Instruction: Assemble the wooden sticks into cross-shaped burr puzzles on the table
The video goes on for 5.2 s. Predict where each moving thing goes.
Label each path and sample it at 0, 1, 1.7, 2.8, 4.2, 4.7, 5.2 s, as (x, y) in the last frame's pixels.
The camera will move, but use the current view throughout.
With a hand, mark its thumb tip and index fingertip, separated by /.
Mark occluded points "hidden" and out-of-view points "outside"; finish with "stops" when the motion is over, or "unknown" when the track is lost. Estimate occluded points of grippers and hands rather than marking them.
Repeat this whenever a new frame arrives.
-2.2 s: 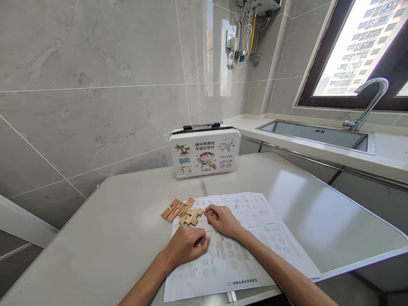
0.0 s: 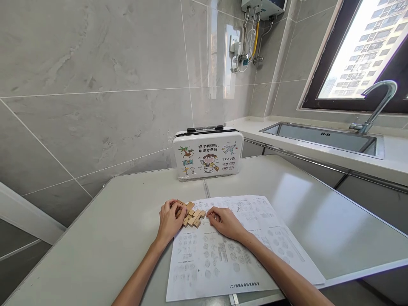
dark wooden puzzle slats: (179, 207) (176, 207) (176, 208) (176, 205) (173, 199) (169, 200) (159, 200)
dark slotted wooden slat: (189, 207) (183, 209) (183, 209) (181, 209) (180, 220) (175, 226) (172, 225)
left hand: (184, 208)/(184, 209) (185, 210)/(176, 202) (185, 210)/(177, 202) (182, 211)/(179, 212) (173, 202)/(175, 207) (166, 197)/(173, 200) (155, 198)/(164, 198)
right hand: (211, 217)/(207, 220) (212, 218)/(207, 219) (211, 217)/(207, 219) (211, 218)/(208, 221) (211, 214)/(209, 217) (182, 227)/(176, 222) (172, 228)/(173, 224)

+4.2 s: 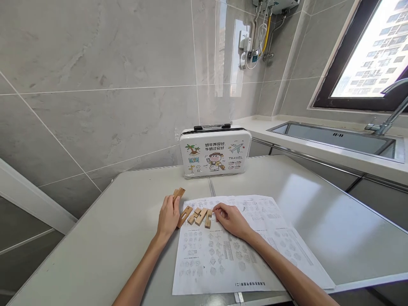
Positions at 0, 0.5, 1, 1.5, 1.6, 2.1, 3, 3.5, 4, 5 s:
dark wooden puzzle slats: (178, 195) (175, 196) (165, 196) (187, 198) (194, 202) (196, 203) (198, 206) (200, 204) (198, 205) (193, 197)
dark slotted wooden slat: (185, 216) (180, 222) (177, 221) (205, 197) (204, 201) (203, 202) (203, 197) (208, 195) (204, 197) (195, 194)
left hand: (179, 198)/(180, 203) (172, 193)/(179, 196) (162, 193)/(169, 193) (185, 199)/(188, 209) (192, 203)/(192, 212) (193, 204)/(193, 214) (199, 207)/(200, 215) (197, 207)/(197, 216) (196, 206)/(197, 216) (189, 200)/(194, 208)
right hand: (216, 212)/(213, 214) (187, 223)/(182, 217) (177, 223)/(179, 219) (207, 190)/(206, 194) (206, 194)/(205, 197) (206, 197)/(198, 190) (205, 203)/(200, 190) (203, 205)/(205, 186) (204, 205)/(200, 189) (200, 205)/(201, 192)

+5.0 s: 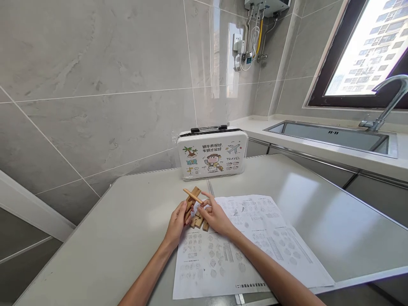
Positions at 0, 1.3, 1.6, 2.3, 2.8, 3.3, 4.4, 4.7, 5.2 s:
dark wooden puzzle slats: (192, 200) (191, 201) (193, 202) (193, 204) (220, 186) (257, 195) stops
light notched wooden stick: (194, 222) (194, 222) (194, 222) (194, 222) (194, 222) (197, 225) (192, 209) (193, 212) (195, 213)
light notched wooden stick: (199, 221) (199, 221) (199, 221) (199, 221) (199, 221) (201, 224) (209, 210) (204, 205) (206, 210)
left hand: (188, 202)/(193, 211) (197, 208)/(198, 206) (199, 212)/(204, 207) (191, 208)/(191, 223) (198, 214)/(196, 212) (211, 239)/(208, 212) (200, 218)/(193, 202) (204, 219)/(194, 203) (206, 220)/(195, 204)
right hand: (199, 208)/(200, 194) (210, 195)/(208, 201) (206, 200)/(203, 207) (203, 210)/(208, 216) (224, 193)/(228, 198) (256, 198)/(262, 198) (204, 221)/(208, 209) (208, 202)/(209, 211) (209, 204)/(205, 208)

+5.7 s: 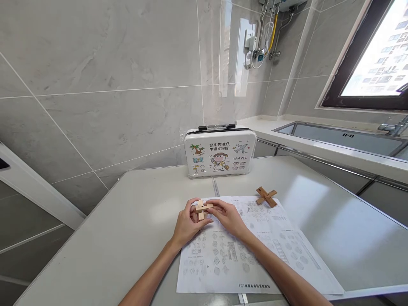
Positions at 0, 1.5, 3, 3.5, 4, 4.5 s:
light notched wooden stick: (203, 207) (194, 201) (196, 201) (197, 202) (202, 206) (201, 206)
light notched wooden stick: hidden (203, 220) (214, 202) (210, 205) (205, 213) (205, 211)
left hand: (212, 220)/(201, 201) (205, 210)/(194, 195) (206, 212)/(196, 195) (208, 214)/(198, 196) (212, 222)/(205, 201) (212, 222)/(204, 200)
right hand: (210, 209)/(206, 203) (200, 230)/(202, 211) (210, 211)/(213, 194) (211, 209)/(208, 201) (212, 213)/(205, 207) (211, 208)/(209, 207)

